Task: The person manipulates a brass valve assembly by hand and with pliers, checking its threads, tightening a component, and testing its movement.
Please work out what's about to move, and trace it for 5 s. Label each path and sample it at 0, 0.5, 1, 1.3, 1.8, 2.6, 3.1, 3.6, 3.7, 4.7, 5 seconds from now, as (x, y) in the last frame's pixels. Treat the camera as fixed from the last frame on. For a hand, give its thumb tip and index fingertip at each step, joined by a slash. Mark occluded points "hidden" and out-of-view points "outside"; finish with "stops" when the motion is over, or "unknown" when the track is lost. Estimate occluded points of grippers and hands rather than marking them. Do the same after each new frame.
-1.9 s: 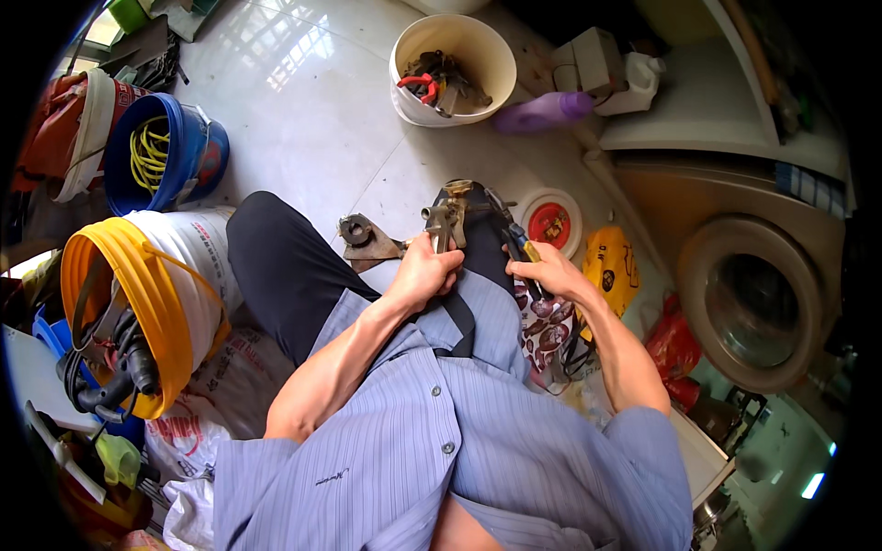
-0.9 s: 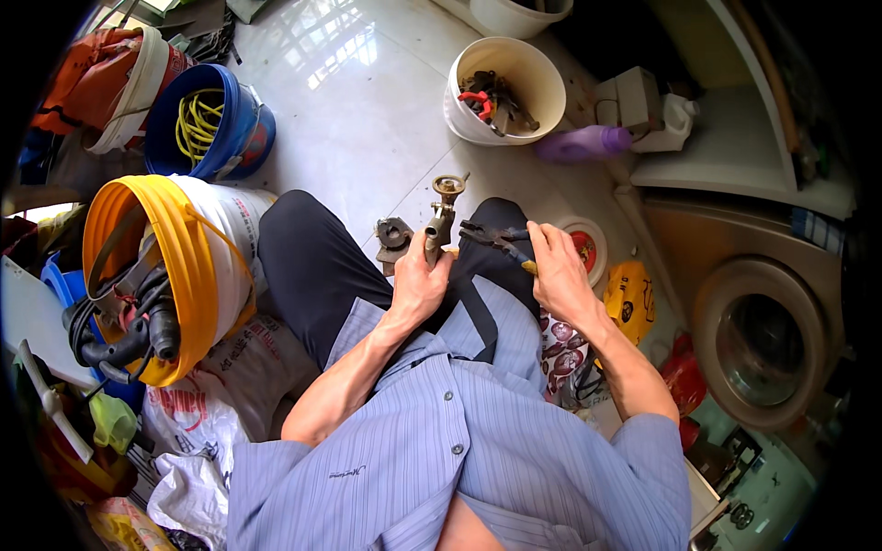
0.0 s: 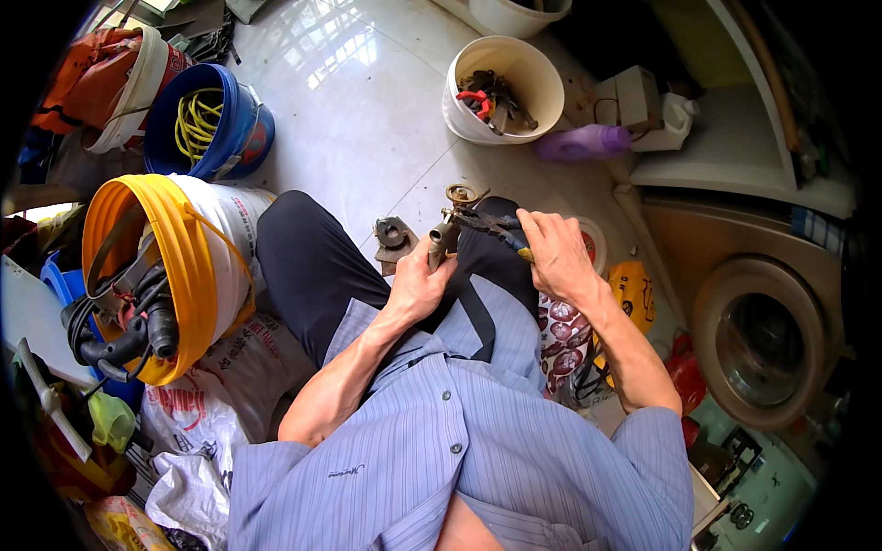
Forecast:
metal gun-shaped brass valve assembly with long tube: (449, 225) (451, 225) (445, 224) (436, 213) (431, 211) (422, 207) (425, 208) (430, 211) (439, 214) (437, 198) (429, 204)
pliers with blue and yellow handles: (498, 230) (499, 234) (494, 232) (481, 226) (471, 234) (469, 234) (471, 236) (512, 216) (481, 226) (492, 227) (525, 210)
left hand: (453, 261)/(445, 242) (452, 264)/(446, 247) (450, 264)/(447, 252) (455, 246)/(446, 245) (442, 245)/(437, 249) (441, 242)/(439, 221) (435, 247)/(438, 212) (438, 257)/(424, 192) (446, 262)/(433, 194) (426, 253)/(429, 202) (408, 254)/(419, 216)
right hand: (537, 249)/(524, 212) (539, 250)/(524, 215) (533, 256)/(522, 227) (511, 258)/(506, 228) (499, 266)/(496, 233) (506, 266)/(496, 227) (500, 262)/(498, 224) (514, 250)/(519, 206) (506, 253)/(497, 215) (484, 269)/(487, 254) (525, 244)/(536, 193)

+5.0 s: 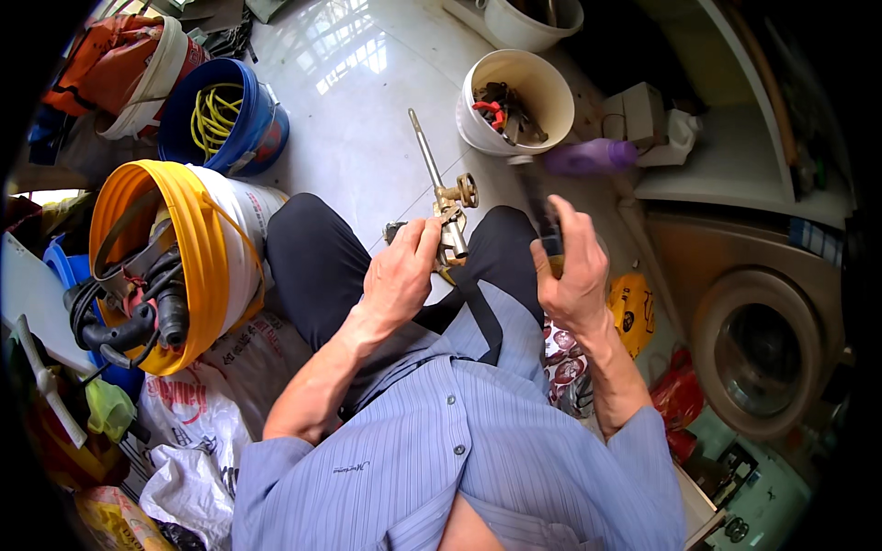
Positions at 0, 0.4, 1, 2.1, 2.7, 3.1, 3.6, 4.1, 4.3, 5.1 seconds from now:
metal gun-shaped brass valve assembly with long tube: (446, 208) (441, 206) (427, 205) (391, 190) (362, 177) (369, 169) (362, 173) (362, 171) (377, 165) (425, 208)
pliers with blue and yellow handles: (542, 216) (524, 245) (567, 215) (561, 216) (523, 189) stops
small metal trigger lever: hidden hidden hidden (457, 214) (457, 214) (436, 215) (413, 215) (413, 209) (437, 196) (440, 201)
left hand: (423, 256)/(436, 219) (413, 244)/(422, 228) (422, 245)/(416, 222) (371, 218)/(385, 209) (356, 198)/(364, 193) (364, 192)/(372, 186) (360, 193)/(366, 186) (361, 194)/(370, 187) (367, 197)/(377, 188) (392, 223)/(367, 202)
right hand: (539, 250)/(552, 201) (533, 252)/(515, 213) (512, 247)/(512, 229) (542, 231)/(552, 225) (474, 200)/(479, 190) (450, 211)/(452, 207) (412, 201)/(416, 201) (421, 197)/(423, 197) (442, 193)/(447, 184) (482, 211)/(489, 207)

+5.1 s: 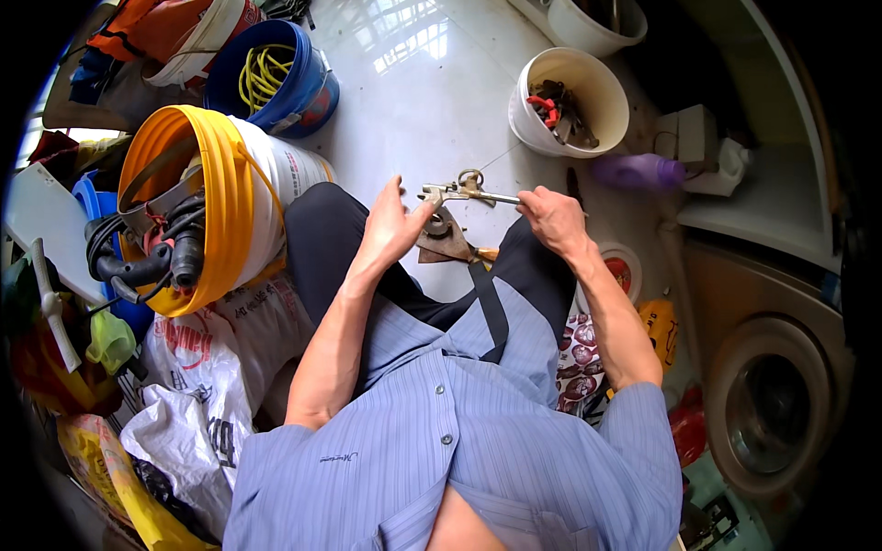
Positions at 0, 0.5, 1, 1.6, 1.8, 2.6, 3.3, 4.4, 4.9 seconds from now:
metal gun-shaped brass valve assembly with long tube: (463, 194) (446, 219) (448, 215) (462, 193) (460, 201) (448, 219) (467, 206) (480, 218) (483, 213)
left hand: (428, 204)/(406, 180) (422, 199)/(402, 176) (422, 198)/(406, 177) (426, 191)/(417, 174) (418, 189)/(407, 170) (429, 194)/(417, 177) (436, 199)/(430, 183) (446, 218)/(465, 198) (451, 213)/(471, 194)
right hand: (520, 207)/(528, 204) (499, 219)/(505, 218) (499, 217)/(506, 216) (534, 204)/(538, 194) (527, 211)/(530, 204) (508, 217)/(507, 214) (536, 216)/(536, 206) (575, 241)/(574, 223) (577, 238)/(578, 219)

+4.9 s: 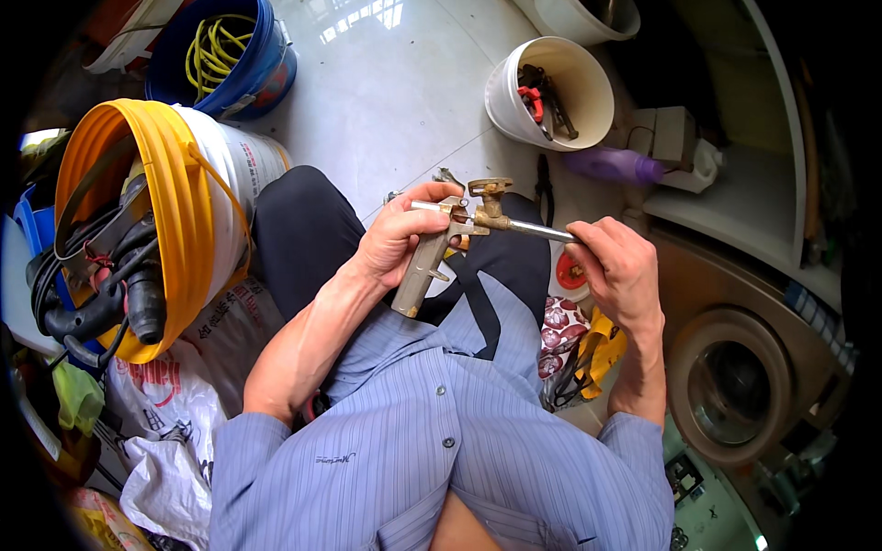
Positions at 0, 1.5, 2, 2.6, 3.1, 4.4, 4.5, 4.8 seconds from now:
metal gun-shaped brass valve assembly with long tube: (475, 218) (480, 209) (491, 202) (494, 206) stops
left hand: (441, 218)/(459, 194) (465, 210)/(468, 185) (465, 201)/(470, 180) (462, 200)/(470, 182) (468, 207)/(471, 181) (469, 210)/(476, 184) (469, 210)/(476, 184) (475, 207)/(483, 201)
right hand: (573, 248)/(577, 230) (559, 237)/(564, 222) (560, 235)/(565, 222) (569, 237)/(574, 223) (570, 234)/(576, 219) (583, 235)/(592, 220) (583, 235)/(591, 219) (584, 232)/(593, 213)

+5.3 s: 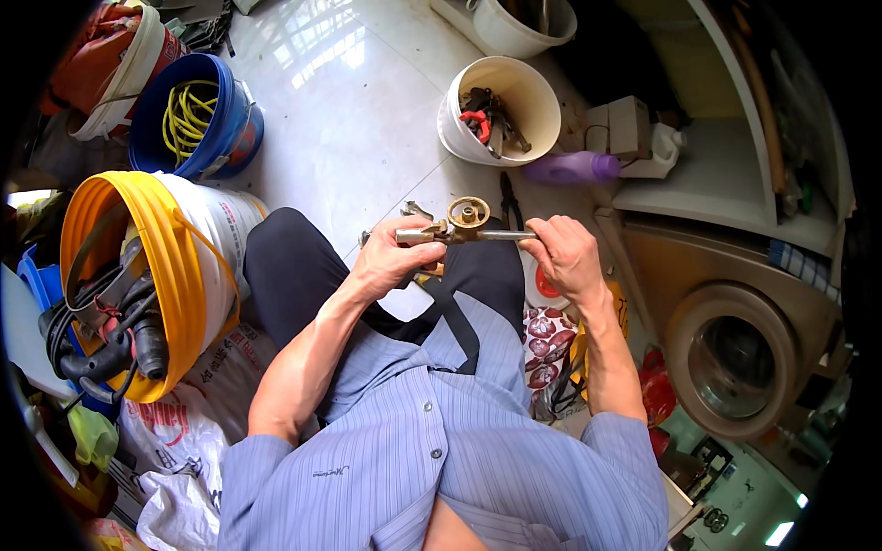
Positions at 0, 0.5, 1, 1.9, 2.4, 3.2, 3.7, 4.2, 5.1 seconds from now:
metal gun-shaped brass valve assembly with long tube: (456, 231) (459, 238) (449, 239) (441, 238) (424, 184) (397, 152) (396, 167) (431, 198) (411, 220)
left hand: (441, 249)/(440, 242) (438, 258)/(441, 244) (439, 251)/(440, 252) (418, 235)/(432, 239) (337, 184)/(344, 184) (354, 200)/(355, 198) (324, 190)/(352, 197) (417, 239)/(416, 237) (408, 244)/(408, 268)
right hand: (522, 244)/(535, 228) (521, 243)/(534, 223) (512, 246)/(524, 235) (508, 244)/(524, 241) (482, 216)/(494, 221) (432, 178)/(442, 188) (454, 190)/(465, 192) (497, 207)/(520, 204) (474, 217)/(502, 218)

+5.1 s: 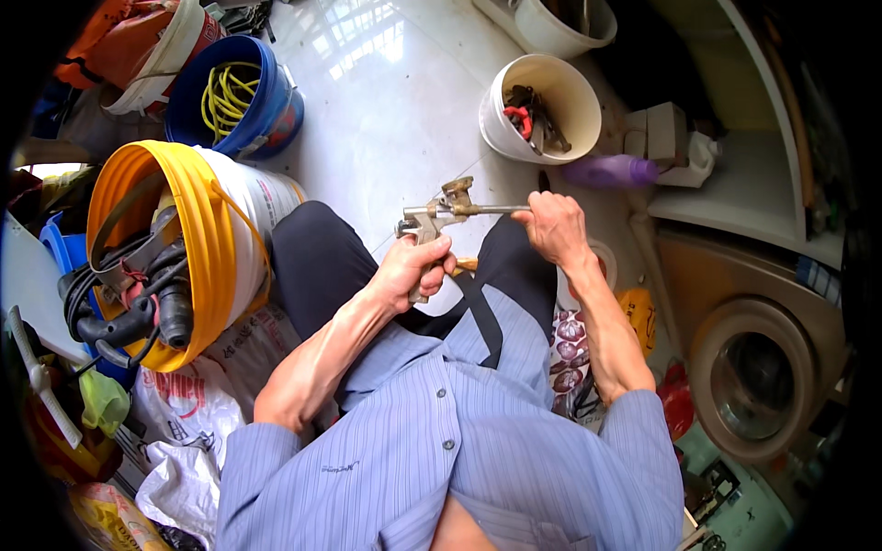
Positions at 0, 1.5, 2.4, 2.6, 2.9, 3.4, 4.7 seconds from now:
metal gun-shaped brass valve assembly with long tube: (449, 211) (458, 206) (405, 184) (419, 185) (423, 186) (427, 186) (467, 205)
pliers with blue and yellow handles: (543, 182) hidden (540, 200) (560, 213) (561, 230) (482, 251) (497, 255)
left hand: (446, 234)/(443, 258) (455, 234)/(454, 246) (413, 214)/(411, 220) (427, 216)/(422, 221) (432, 219)/(428, 222) (438, 221)/(435, 223) (446, 239)/(444, 229)
right hand: (512, 213)/(539, 216) (537, 212)/(564, 202) (532, 223)/(551, 207) (554, 232)/(560, 233) (553, 253)/(555, 259) (497, 288)/(492, 290) (509, 291)/(512, 286)

